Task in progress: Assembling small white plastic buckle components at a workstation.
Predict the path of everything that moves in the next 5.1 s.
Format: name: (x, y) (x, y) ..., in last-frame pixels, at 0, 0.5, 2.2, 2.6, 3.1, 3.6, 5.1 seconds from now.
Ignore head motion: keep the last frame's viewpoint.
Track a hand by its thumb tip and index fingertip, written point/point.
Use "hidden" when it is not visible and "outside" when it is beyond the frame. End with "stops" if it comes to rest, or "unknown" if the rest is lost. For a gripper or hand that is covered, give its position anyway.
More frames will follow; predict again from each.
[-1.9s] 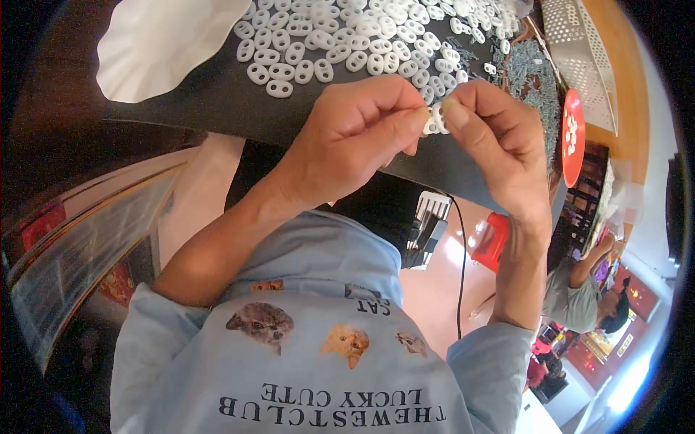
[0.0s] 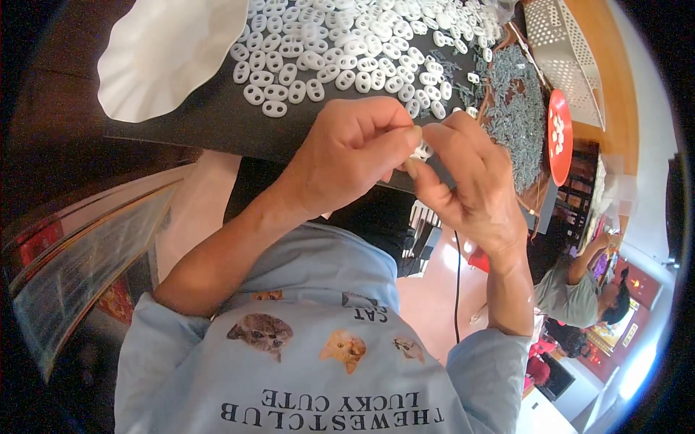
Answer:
white plastic buckle insert: (418, 155) (416, 156) (412, 159) (412, 158) (561, 131) hidden hidden
white oval two-hole buckle shell: (424, 150) (421, 151) (416, 150) (415, 152) (562, 129) hidden hidden
left hand: (413, 138)/(409, 153) (410, 142)/(406, 154) (403, 141)/(399, 158) (403, 141)/(388, 163) (403, 149)/(386, 164) (401, 151)/(385, 166) (402, 157)/(385, 167)
right hand: (423, 166)/(430, 139) (415, 167)/(425, 138) (432, 150)/(429, 156) (435, 157)/(434, 156) (564, 132)/(560, 141) (496, 64)/(498, 58) (475, 54)/(469, 41)

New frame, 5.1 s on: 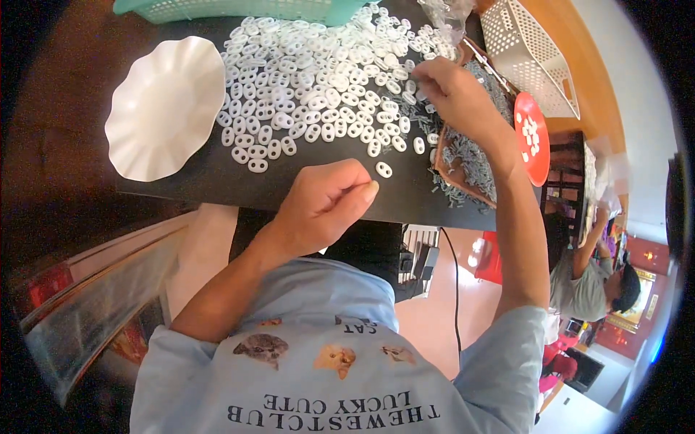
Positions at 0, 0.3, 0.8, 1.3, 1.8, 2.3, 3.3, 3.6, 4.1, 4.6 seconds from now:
white plastic buckle insert: hidden hidden hidden hidden hidden hidden hidden (375, 183) (407, 192) (383, 186)
left hand: (368, 192)/(356, 202) (369, 193)/(357, 201) (371, 193)/(361, 200) (371, 190)/(361, 200) (371, 191)/(361, 204) (372, 189)/(363, 202) (347, 155)/(361, 195) (355, 162)/(369, 194) (382, 201)/(384, 208) (375, 194)/(370, 198)
right hand: (432, 81)/(425, 70) (439, 75)/(434, 65) (434, 62)/(432, 56) (431, 56)/(431, 51) (436, 47)/(437, 45) (420, 33)/(421, 32) (382, 181)/(374, 161) (386, 193)/(382, 173) (412, 195)/(419, 190) (426, 131)/(424, 124)

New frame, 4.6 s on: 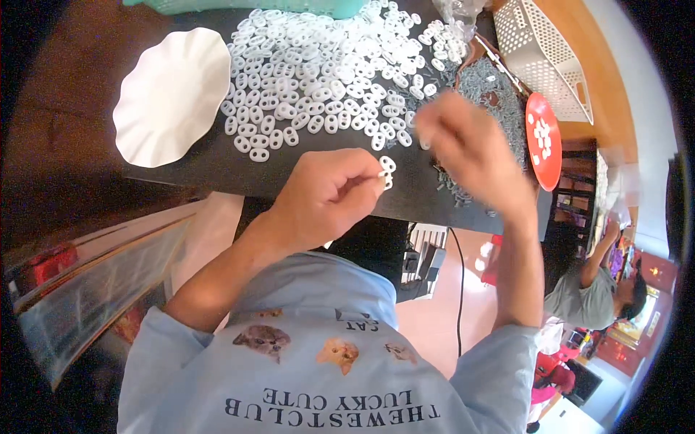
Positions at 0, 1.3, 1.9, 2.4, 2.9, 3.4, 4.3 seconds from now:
white plastic buckle insert: (387, 180) (365, 163) (372, 162) (372, 150) (384, 156) (378, 155) (372, 158)
small gray metal spring: hidden hidden hidden hidden hidden (391, 123) (371, 145)
left hand: (378, 187)/(373, 192) (358, 160)/(372, 164) (364, 153)/(380, 155) (361, 143)/(380, 151) (369, 151)/(387, 159) (367, 155)/(375, 164) (365, 159)/(367, 171)
right hand: (434, 126)/(433, 119) (444, 74)/(449, 76) (409, 165)/(403, 148) (415, 166)/(399, 146) (414, 144)/(426, 151) (393, 135)/(399, 146) (373, 144)/(385, 158)

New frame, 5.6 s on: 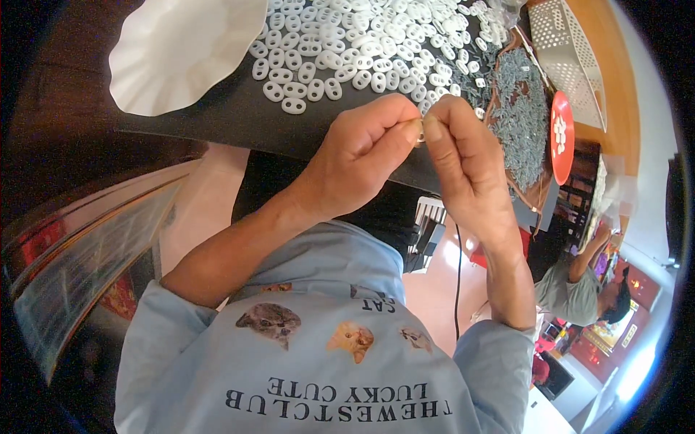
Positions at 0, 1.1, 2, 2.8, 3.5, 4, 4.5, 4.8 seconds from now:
white plastic buckle insert: (420, 131) (422, 133) (417, 128) (416, 134) (423, 147) (425, 138) stops
white oval two-hole buckle shell: hidden (427, 52) (420, 69) (428, 123) (446, 139) (437, 134) (433, 135) (430, 130)
right hand: (431, 126)/(434, 132) (436, 50)/(438, 42) (429, 77)/(434, 69) (434, 118)/(426, 120) (452, 127)/(445, 135) (441, 125)/(440, 136) (438, 124)/(435, 142) (436, 124)/(432, 135)

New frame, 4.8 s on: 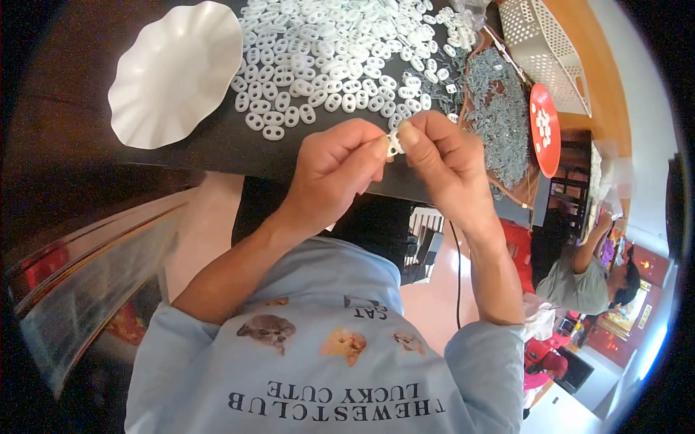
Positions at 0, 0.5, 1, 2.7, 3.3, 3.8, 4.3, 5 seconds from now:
white plastic buckle insert: (392, 148) (394, 152) (398, 162) (400, 167) (403, 166) (397, 165) stops
white oval two-hole buckle shell: (399, 141) (403, 146) (401, 155) (402, 163) (408, 162) (405, 155) (402, 149) (405, 149)
left hand: (381, 144)/(385, 161) (381, 145)/(393, 157) (390, 143)/(392, 155) (393, 156)/(383, 169) (398, 155)/(393, 169) (394, 148)/(389, 165) stops
right hand: (402, 134)/(402, 145) (394, 167)/(402, 135) (389, 179)/(402, 135) (388, 181)/(411, 162) (402, 177)/(405, 170) (403, 167)/(397, 173) stops

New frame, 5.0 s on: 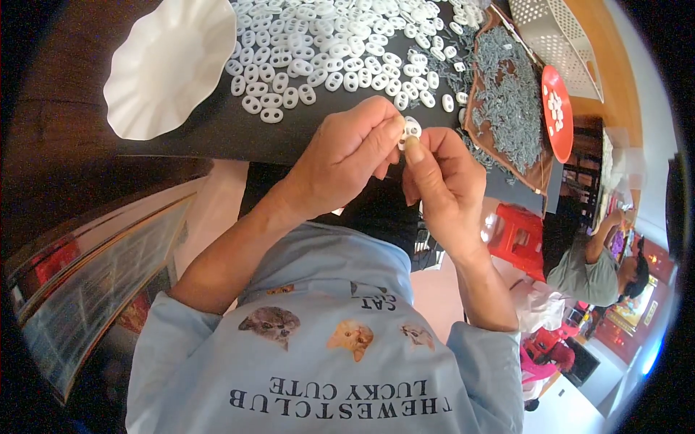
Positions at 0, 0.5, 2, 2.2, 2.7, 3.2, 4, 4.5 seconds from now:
white plastic buckle insert: (404, 141) (405, 145) (410, 150) (411, 156) (409, 161) (402, 158) (405, 155) (554, 99)
white oval two-hole buckle shell: (412, 129) (411, 131) (413, 138) (414, 144) (411, 156) (404, 154) (410, 146) (557, 97)
left hand: (398, 123)/(397, 143) (398, 124)/(397, 145) (404, 130)/(390, 155) (403, 132)/(385, 159) (401, 144)/(381, 165) (398, 142)/(380, 167) (399, 134)/(388, 158) (411, 152)/(394, 161)
right hand: (414, 145)/(408, 153) (411, 149)/(406, 161) (420, 165)/(426, 161) (412, 164)/(430, 134) (399, 173)/(419, 146) (391, 171)/(407, 147) (413, 159)/(420, 160) (551, 98)/(555, 112)

